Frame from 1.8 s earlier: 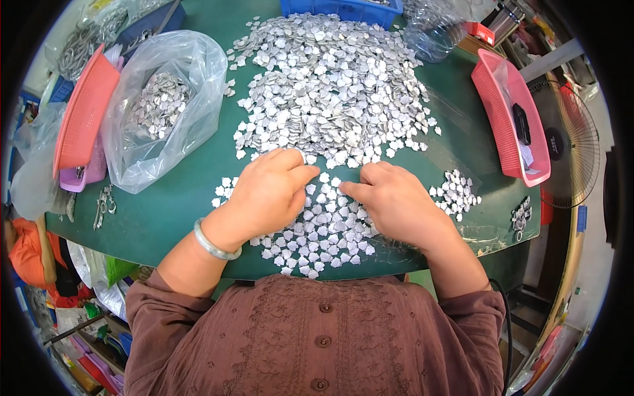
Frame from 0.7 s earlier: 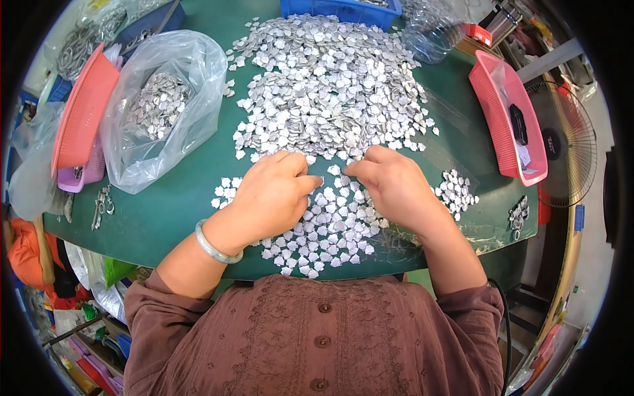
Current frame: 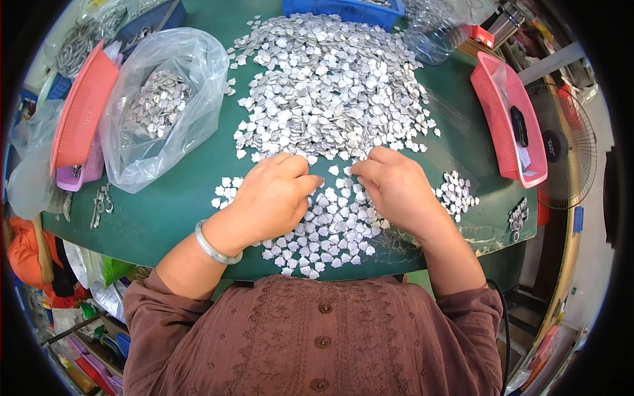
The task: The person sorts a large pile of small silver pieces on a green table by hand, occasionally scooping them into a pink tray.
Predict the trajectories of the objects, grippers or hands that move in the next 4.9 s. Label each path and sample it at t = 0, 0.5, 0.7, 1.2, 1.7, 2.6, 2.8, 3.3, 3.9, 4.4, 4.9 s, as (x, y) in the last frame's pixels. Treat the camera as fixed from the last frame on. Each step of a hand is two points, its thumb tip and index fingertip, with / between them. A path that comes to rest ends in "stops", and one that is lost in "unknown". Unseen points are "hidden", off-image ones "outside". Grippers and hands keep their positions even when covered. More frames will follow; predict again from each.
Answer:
left hand: (298, 191)/(319, 184) (306, 194)/(331, 174) (307, 196)/(330, 182) (317, 202)/(346, 193) (312, 201)/(338, 194) (326, 191)/(327, 187) (322, 181)/(324, 178) (309, 185)/(321, 181) (319, 190)/(351, 180) (312, 196)/(339, 187) (316, 202)/(345, 194)
right hand: (370, 180)/(356, 173) (370, 200)/(351, 192) (383, 178)/(366, 163) (377, 182)/(362, 172) (357, 176)/(361, 170) (364, 174)/(360, 171) (376, 165)/(374, 162) (369, 173)/(366, 168) (385, 182)/(379, 174) (384, 191)/(366, 183) (397, 179)/(382, 167)

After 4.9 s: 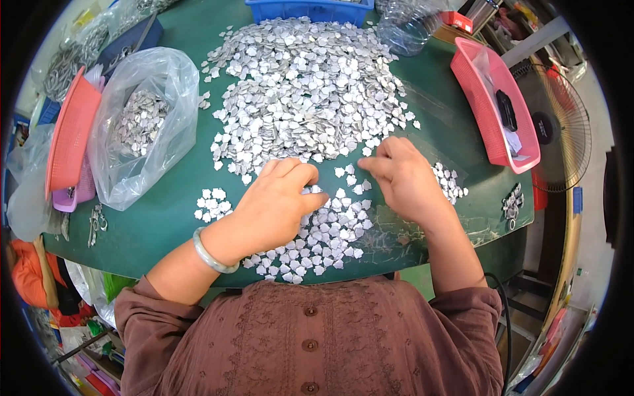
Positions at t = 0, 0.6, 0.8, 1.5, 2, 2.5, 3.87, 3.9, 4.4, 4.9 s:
pink plastic mesh tray: (71, 133) (71, 133) (71, 133) (71, 133) (71, 133) (71, 133) (68, 130) (68, 125) (71, 290) (199, 293)
bunch of small silver pieces: (311, 235) (311, 235) (311, 235) (311, 235) (311, 235) (311, 235) (270, 223) (271, 224) (275, 226) (266, 221)
left hand: (295, 207)/(324, 196) (308, 197)/(336, 186) (301, 194)/(334, 181) (279, 158)/(308, 135) (313, 208)/(339, 192) (267, 219)/(280, 191) (50, 158)/(61, 155) (52, 157)/(61, 154) (98, 360)/(88, 339) (206, 337)/(201, 313)
right hand: (378, 176)/(361, 166) (375, 170)/(351, 154) (380, 173)/(353, 154) (373, 166)/(346, 154) (389, 204)/(363, 192) (381, 216)/(373, 186) (314, 249)/(303, 195) (317, 243)/(307, 193) (321, 261)/(311, 205) (296, 255)/(286, 197)

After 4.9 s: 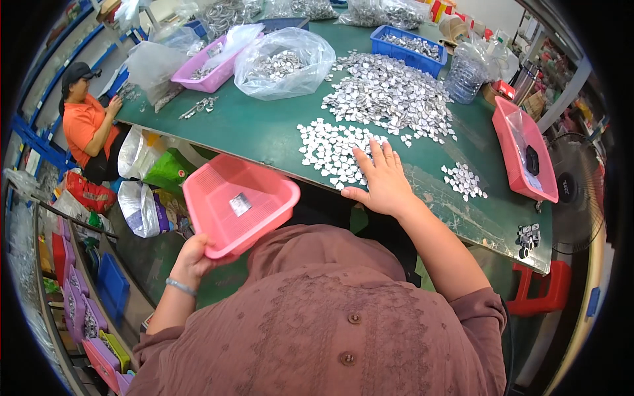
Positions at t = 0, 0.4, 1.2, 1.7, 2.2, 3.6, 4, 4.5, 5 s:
pink plastic mesh tray: (239, 203) (293, 199) (299, 200) (294, 199) (293, 199) (268, 203) (199, 202) (168, 86) (220, 46)
bunch of small silver pieces: (337, 151) (334, 149) (311, 154) (296, 156) (303, 168) (270, 203) (210, 207) (174, 86) hidden
bunch of small silver pieces: hidden hidden hidden hidden hidden hidden hidden (372, 120) (369, 143)
left hand: (213, 240)/(223, 226) (265, 221)/(274, 205) (263, 223)/(269, 199) (262, 222)/(267, 192) (262, 222)/(266, 194) (255, 222)/(262, 197) (177, 249)/(187, 231) (135, 126)/(147, 118) (190, 56)/(202, 68)
right hand: (343, 192)/(356, 148) (326, 181)/(342, 144) (338, 162)/(346, 139) (306, 181)/(315, 148) (287, 148)/(293, 121) (267, 203)/(263, 184) (348, 136)/(349, 124) (346, 130)/(347, 108) (372, 166)/(362, 150)

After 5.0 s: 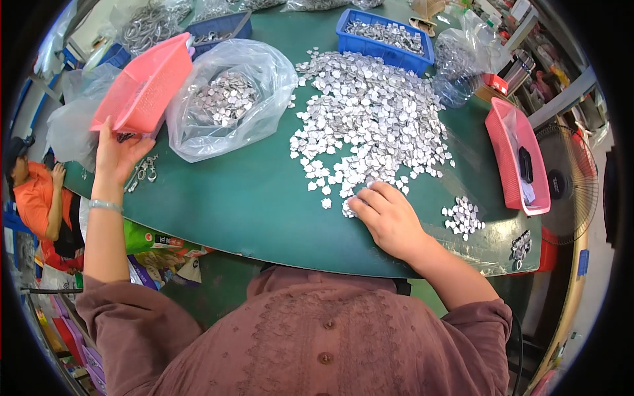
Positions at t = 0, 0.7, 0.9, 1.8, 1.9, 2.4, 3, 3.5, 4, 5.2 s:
bunch of small silver pieces: (357, 188) (358, 189) (363, 188) (352, 192) (351, 194) (360, 201) (360, 206) (374, 200) stops
left hand: (111, 113)/(132, 117) (325, 204)/(343, 177) (326, 221)/(353, 200) (319, 239)/(339, 224) (318, 238)/(336, 225) (315, 247)/(332, 238) (315, 243)/(325, 232) (325, 246)/(336, 233) (335, 249)/(350, 234) (353, 221)/(361, 215)
right hand: (364, 217)/(351, 202) (373, 226)/(363, 207) (379, 228)/(371, 210) (366, 232)/(363, 220) (362, 230)/(360, 220) (378, 249)/(375, 239) (376, 250)/(373, 238) (376, 258)/(372, 248) (372, 256)/(371, 238) (386, 234)/(380, 222)

